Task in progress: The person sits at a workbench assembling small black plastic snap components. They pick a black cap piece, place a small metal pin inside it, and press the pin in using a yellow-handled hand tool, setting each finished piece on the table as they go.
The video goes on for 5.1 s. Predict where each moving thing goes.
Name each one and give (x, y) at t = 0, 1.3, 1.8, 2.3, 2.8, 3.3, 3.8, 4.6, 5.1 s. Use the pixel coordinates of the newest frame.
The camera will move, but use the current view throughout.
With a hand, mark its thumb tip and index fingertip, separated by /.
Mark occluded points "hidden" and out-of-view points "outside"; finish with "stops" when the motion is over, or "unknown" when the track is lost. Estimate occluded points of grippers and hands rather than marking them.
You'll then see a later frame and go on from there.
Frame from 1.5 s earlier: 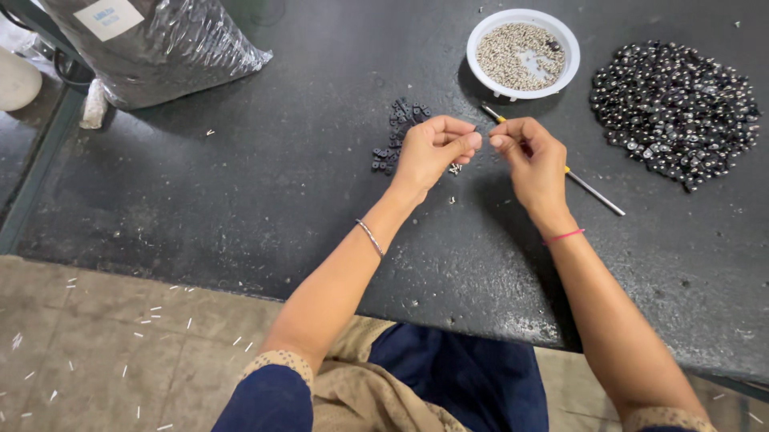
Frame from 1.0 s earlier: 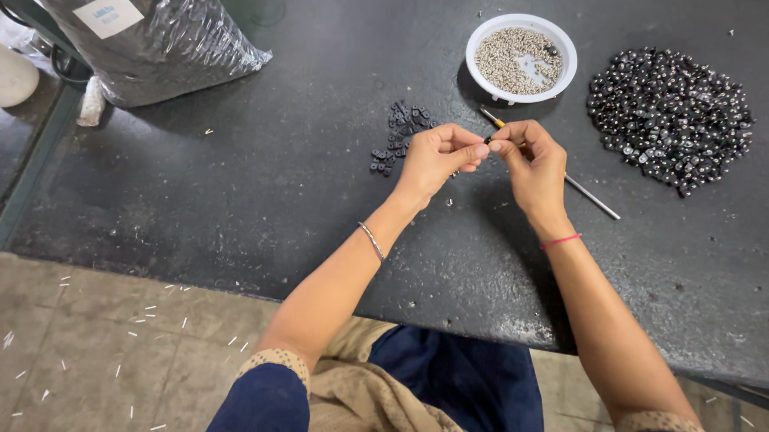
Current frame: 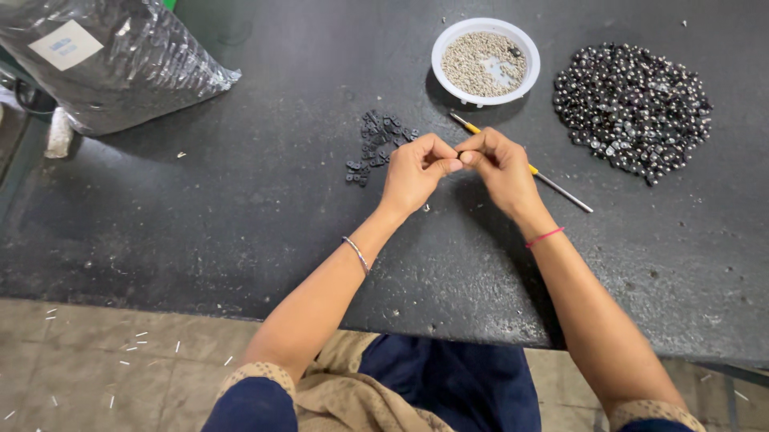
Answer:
yellow-handled hand tool: (521, 162) (504, 157) (507, 158) (505, 166) (507, 167) (506, 162) stops
small black plastic cap: (459, 155) (420, 127) (422, 129) (419, 135) stops
left hand: (457, 163)/(450, 161) (415, 133)/(421, 123) (417, 134)/(423, 125) stops
right hand: (464, 154)/(462, 153) (467, 150)/(468, 136) (469, 152)/(469, 139) (463, 159)/(465, 147) (463, 157)/(471, 148) (461, 156)/(472, 143) (470, 157)/(479, 146) stops

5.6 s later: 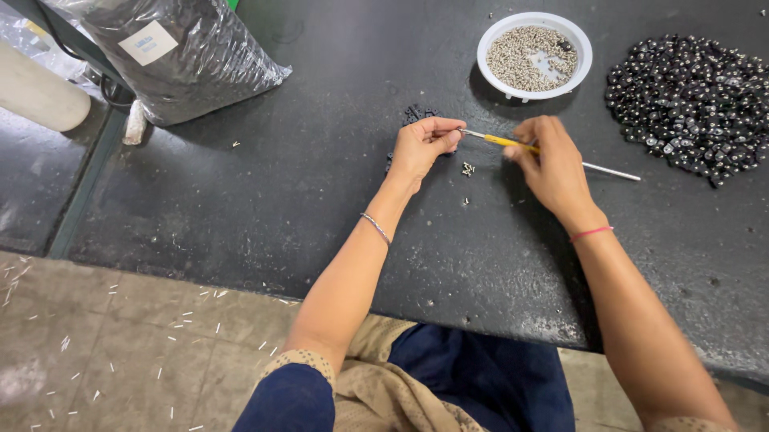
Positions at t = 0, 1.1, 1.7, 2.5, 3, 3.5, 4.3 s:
yellow-handled hand tool: (550, 154) (552, 156) (551, 154) (553, 156) (551, 170) (585, 161) (568, 156)
right hand: (509, 151)/(525, 137) (509, 152)/(523, 139) (510, 154)/(524, 138) (521, 142)/(521, 145) (518, 148)/(519, 154) (553, 127)/(558, 129) (633, 100)/(659, 67)

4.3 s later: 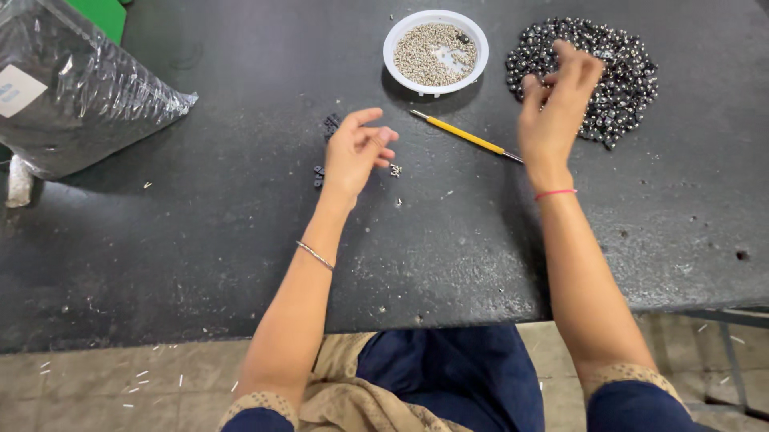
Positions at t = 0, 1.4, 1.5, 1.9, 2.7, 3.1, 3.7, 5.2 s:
small black plastic cap: hidden hidden hidden hidden (422, 134) (432, 137) (435, 144) (425, 134)
left hand: (386, 131)/(379, 113) (373, 140)/(369, 135) (373, 141)/(365, 136) (369, 128)/(360, 126) (419, 141)/(419, 131) (427, 142)/(424, 137) (426, 148)/(423, 143) (423, 144)/(420, 137)
right hand: (529, 82)/(543, 50) (422, 151)/(413, 142) (408, 169)/(388, 156) (426, 163)/(414, 159) (450, 125)/(449, 119) (439, 139)/(443, 133) (438, 143)/(440, 138) (433, 136)/(438, 130)

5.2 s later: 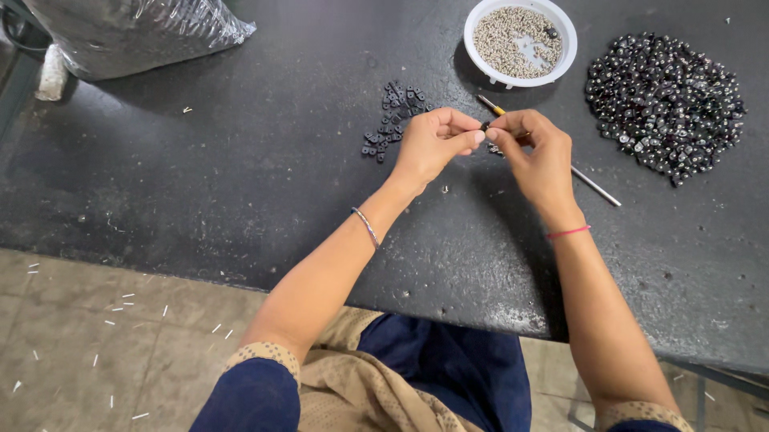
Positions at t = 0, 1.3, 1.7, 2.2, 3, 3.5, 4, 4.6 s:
small black plastic cap: hidden hidden hidden hidden hidden (470, 133) (477, 137) (487, 140)
left hand: (479, 136)/(476, 127) (391, 72)/(389, 64) (362, 69)/(361, 64) (381, 122)/(377, 114) (399, 109)/(390, 104) (467, 141)/(466, 130) (471, 143)/(468, 135) (481, 146)/(479, 141)
right hand: (493, 130)/(500, 125) (641, 94)/(669, 70) (552, 110)/(552, 106) (540, 116)/(538, 112) (503, 156)/(501, 141) (495, 139)/(499, 132) (484, 141)/(491, 134) (494, 140)/(496, 134)

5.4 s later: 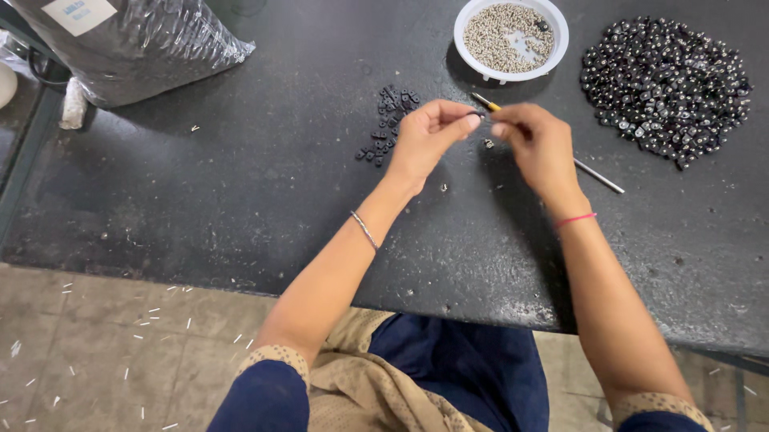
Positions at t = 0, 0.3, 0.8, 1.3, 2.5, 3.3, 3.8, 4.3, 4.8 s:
yellow-handled hand tool: (548, 143) (548, 143) (548, 143) (548, 143) (548, 143) (548, 143) (548, 143) (547, 143) (534, 134)
small black plastic cap: (478, 114) (448, 95) (460, 109) (463, 111) (478, 127) (482, 136) (481, 132) (460, 114) (435, 105)
left hand: (473, 121)/(472, 112) (448, 102)/(448, 97) (458, 118)/(461, 106) (459, 120)/(462, 111) (474, 136)/(471, 130) (478, 142)/(473, 137) (478, 142)/(471, 138) (457, 126)/(459, 100) (429, 112)/(436, 100)
right hand: (494, 126)/(496, 117) (486, 147)/(491, 138) (484, 139)/(489, 132) (483, 139)/(483, 128) (486, 128)/(489, 123) (489, 135)/(484, 127) (485, 133)/(483, 124) (520, 125)/(528, 122) (489, 127)/(494, 110)

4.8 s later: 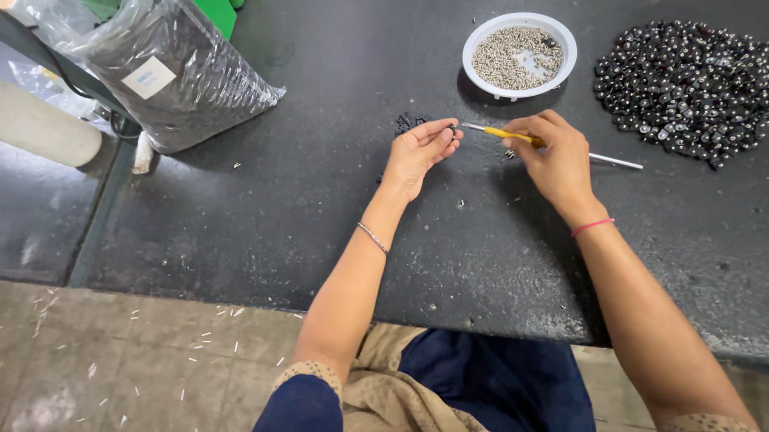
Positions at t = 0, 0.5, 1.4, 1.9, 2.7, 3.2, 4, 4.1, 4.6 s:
right hand: (506, 142)/(509, 126) (502, 146)/(506, 133) (508, 145)/(504, 138) (514, 140)/(513, 140) (515, 149)/(520, 139) (518, 147)/(525, 139) (516, 139)/(524, 141) (511, 149)/(525, 135) (511, 151)/(526, 133)

